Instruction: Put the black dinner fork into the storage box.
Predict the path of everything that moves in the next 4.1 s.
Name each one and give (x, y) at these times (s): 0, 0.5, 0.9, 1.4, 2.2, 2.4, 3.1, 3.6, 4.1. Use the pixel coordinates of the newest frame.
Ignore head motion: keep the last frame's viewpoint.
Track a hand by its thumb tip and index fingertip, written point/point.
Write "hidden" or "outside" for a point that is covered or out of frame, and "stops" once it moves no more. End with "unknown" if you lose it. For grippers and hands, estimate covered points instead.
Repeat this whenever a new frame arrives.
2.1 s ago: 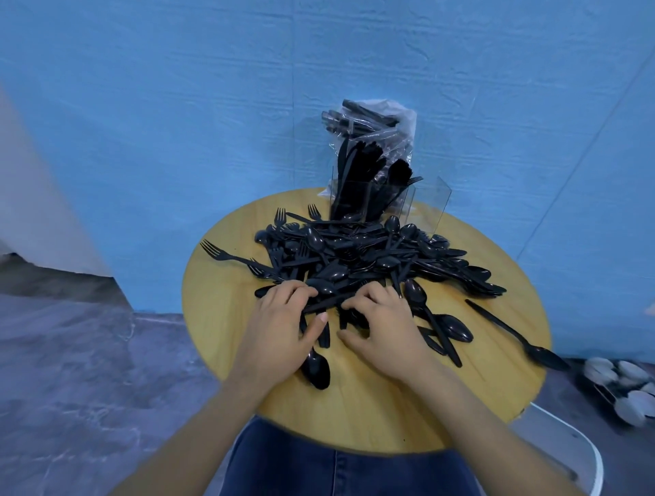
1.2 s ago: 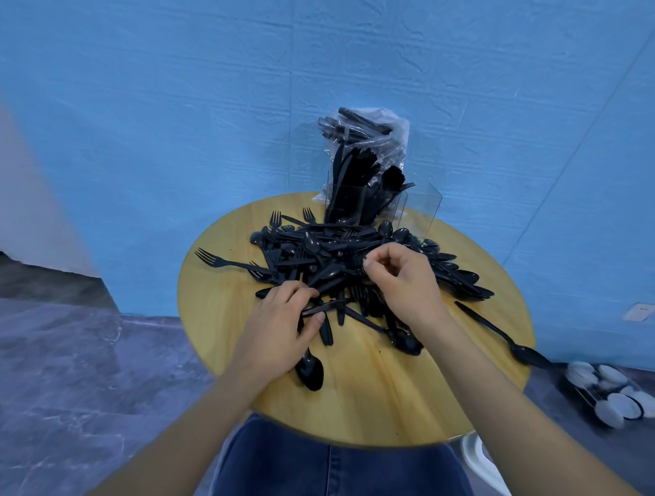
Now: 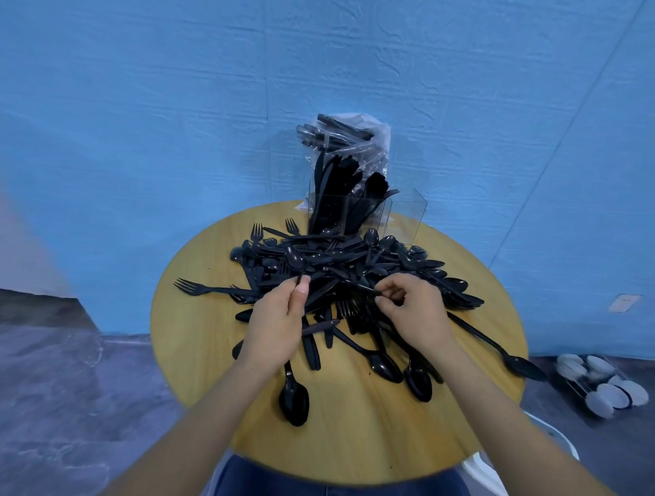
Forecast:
bunch of black plastic forks: (300, 279) (328, 276) (329, 276) (326, 277) (237, 271) (189, 285) (186, 281) (212, 251) (270, 231)
black plastic fork: (215, 289) (215, 289) (215, 289) (215, 289) (215, 289) (215, 289) (216, 282) (257, 193) (300, 198)
left hand: (303, 277)/(312, 293) (330, 278)/(333, 304) (331, 277)/(338, 298) (330, 276)/(337, 302) (233, 270)/(257, 275) (187, 286)/(212, 289) (187, 283)/(209, 282) (211, 251)/(234, 255) (268, 229)/(287, 242)
right hand: (378, 295)/(373, 287) (418, 285)/(421, 276) (386, 295)/(388, 273) (359, 273)/(357, 273) (270, 257)/(266, 254) (234, 279)/(231, 278) (249, 295)/(253, 292) (244, 221)/(250, 224) (271, 211)/(283, 222)

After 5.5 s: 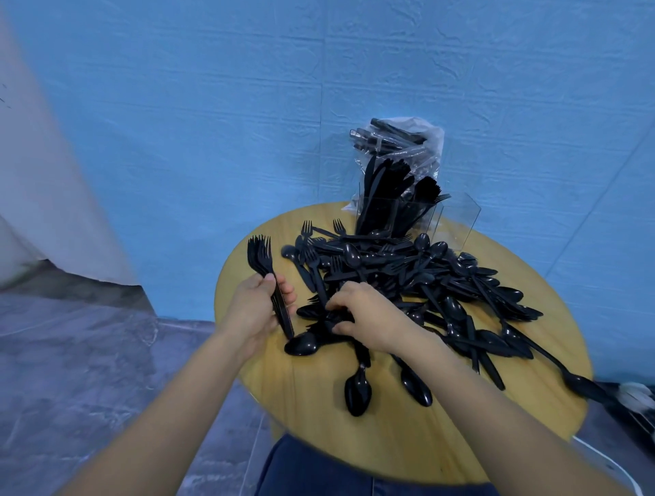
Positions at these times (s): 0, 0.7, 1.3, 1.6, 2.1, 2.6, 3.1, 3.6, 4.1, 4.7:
bunch of black plastic forks: (272, 285) (311, 270) (314, 264) (280, 273) (277, 279) (282, 278) (279, 280) (289, 286) (266, 290) (263, 277)
left hand: (270, 275)/(286, 280) (309, 261)/(329, 267) (308, 259)/(325, 270) (275, 265)/(294, 275) (274, 270)/(290, 278) (280, 269)/(297, 279) (278, 271)/(294, 281) (286, 275)/(301, 290) (262, 276)/(279, 290) (260, 267)/(277, 280)
right hand: (329, 324)/(322, 301) (326, 243)/(323, 244) (331, 247)/(330, 249) (345, 268)/(342, 272) (326, 292)/(312, 298) (324, 312)/(318, 312) (340, 297)/(340, 276) (358, 283)/(354, 284) (322, 314)/(313, 306) (313, 284)/(317, 280)

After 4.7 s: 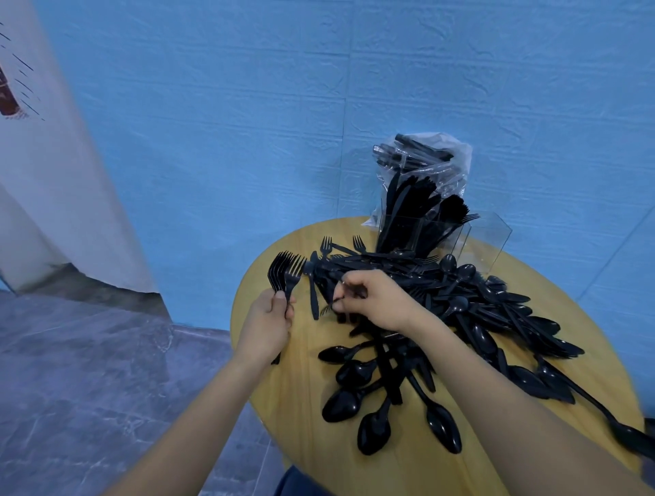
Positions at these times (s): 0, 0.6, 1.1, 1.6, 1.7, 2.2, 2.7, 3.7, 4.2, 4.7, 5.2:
bunch of black plastic forks: (281, 299) (350, 282) (356, 297) (366, 311) (368, 313) (372, 323) (443, 237) (441, 215) (444, 222) stops
left hand: (279, 288)/(296, 303) (346, 270)/(360, 284) (349, 279)/(360, 300) (361, 295)/(379, 309) (365, 298)/(379, 313) (377, 309)/(393, 328) (427, 230)/(440, 244) (407, 239)/(427, 212) (450, 313)/(454, 298) (449, 334)/(444, 320) (417, 327)/(421, 322)
right hand: (333, 308)/(338, 305) (358, 253)/(368, 261) (377, 283)/(367, 300) (377, 290)/(382, 284) (374, 295)/(379, 287) (378, 304)/(391, 290) (460, 216)/(462, 214) (450, 200)/(453, 190) (490, 317)/(488, 320) (487, 345)/(490, 325) (488, 345)/(488, 330)

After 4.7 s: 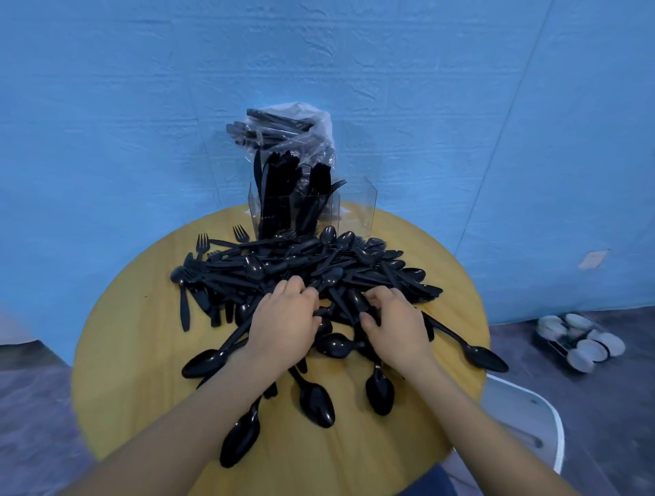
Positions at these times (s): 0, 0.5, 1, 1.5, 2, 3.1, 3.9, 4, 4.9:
bunch of black plastic forks: hidden (298, 309) (245, 298) (215, 297) (221, 300) (217, 296) (236, 279) (232, 283) (206, 291)
left hand: (324, 307)/(320, 295) (290, 310)/(297, 302) (239, 297)/(248, 313) (209, 306)/(227, 315) (214, 306)/(230, 316) (210, 300)/(227, 308) (234, 282)/(239, 299) (231, 286)/(238, 307) (204, 296)/(227, 302)
right hand: (362, 307)/(365, 287) (362, 307)/(363, 292) (348, 298)/(348, 292) (305, 299)/(304, 276) (308, 298)/(306, 298) (293, 242)/(299, 259) (257, 233)/(255, 243) (248, 238)/(245, 247) (290, 295)/(300, 270)

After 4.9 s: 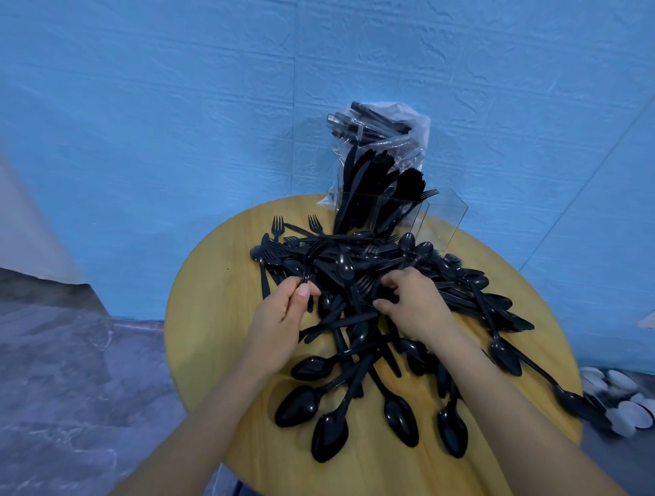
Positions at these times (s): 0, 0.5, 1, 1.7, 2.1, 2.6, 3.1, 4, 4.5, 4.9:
bunch of black plastic forks: (306, 278) (312, 284) (311, 283) (346, 258) (339, 273) (318, 275) (334, 279) (368, 302) (286, 260) (244, 250)
black plastic spoon: (352, 286) (352, 286) (366, 267) (396, 253) (427, 254) hidden hidden hidden hidden hidden
left hand: (306, 282)/(322, 293) (312, 290)/(326, 300) (312, 290)/(325, 298) (347, 258)/(342, 273) (332, 274)/(326, 299) (313, 276)/(308, 301) (330, 278)/(324, 304) (366, 293)/(390, 313) (276, 269)/(293, 277) (240, 257)/(257, 262)
right hand: (373, 297)/(382, 273) (355, 298)/(358, 268) (371, 280)/(373, 284) (391, 272)/(396, 279) (424, 258)/(423, 273) (383, 312)/(370, 278) (376, 272)/(373, 261) (384, 266)/(384, 248) (314, 247)/(311, 230) (287, 265)/(290, 257)

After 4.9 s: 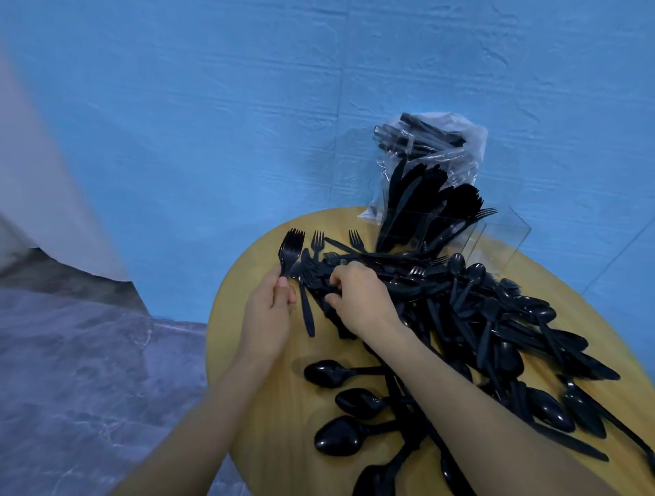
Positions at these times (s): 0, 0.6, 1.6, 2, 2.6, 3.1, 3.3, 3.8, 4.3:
bunch of black plastic forks: (286, 269) (287, 270) (299, 275) stops
black plastic fork: hidden hidden hidden hidden hidden (392, 322) (394, 321) (413, 268) (381, 297)
left hand: (281, 277)/(299, 283) (283, 277)/(305, 268) (294, 279)/(312, 266) (292, 277)/(309, 271) (291, 279)/(302, 266) (291, 280)/(298, 263) (292, 279)/(300, 264) (293, 279)/(299, 260) (294, 278)/(307, 264)
right hand: (329, 286)/(331, 277) (315, 289)/(316, 284) (376, 297)/(369, 266) (355, 311)/(358, 299) (398, 308)/(402, 292) (393, 308)/(393, 298) (393, 295)/(400, 312) (415, 237)/(405, 247) (366, 298)/(361, 292)

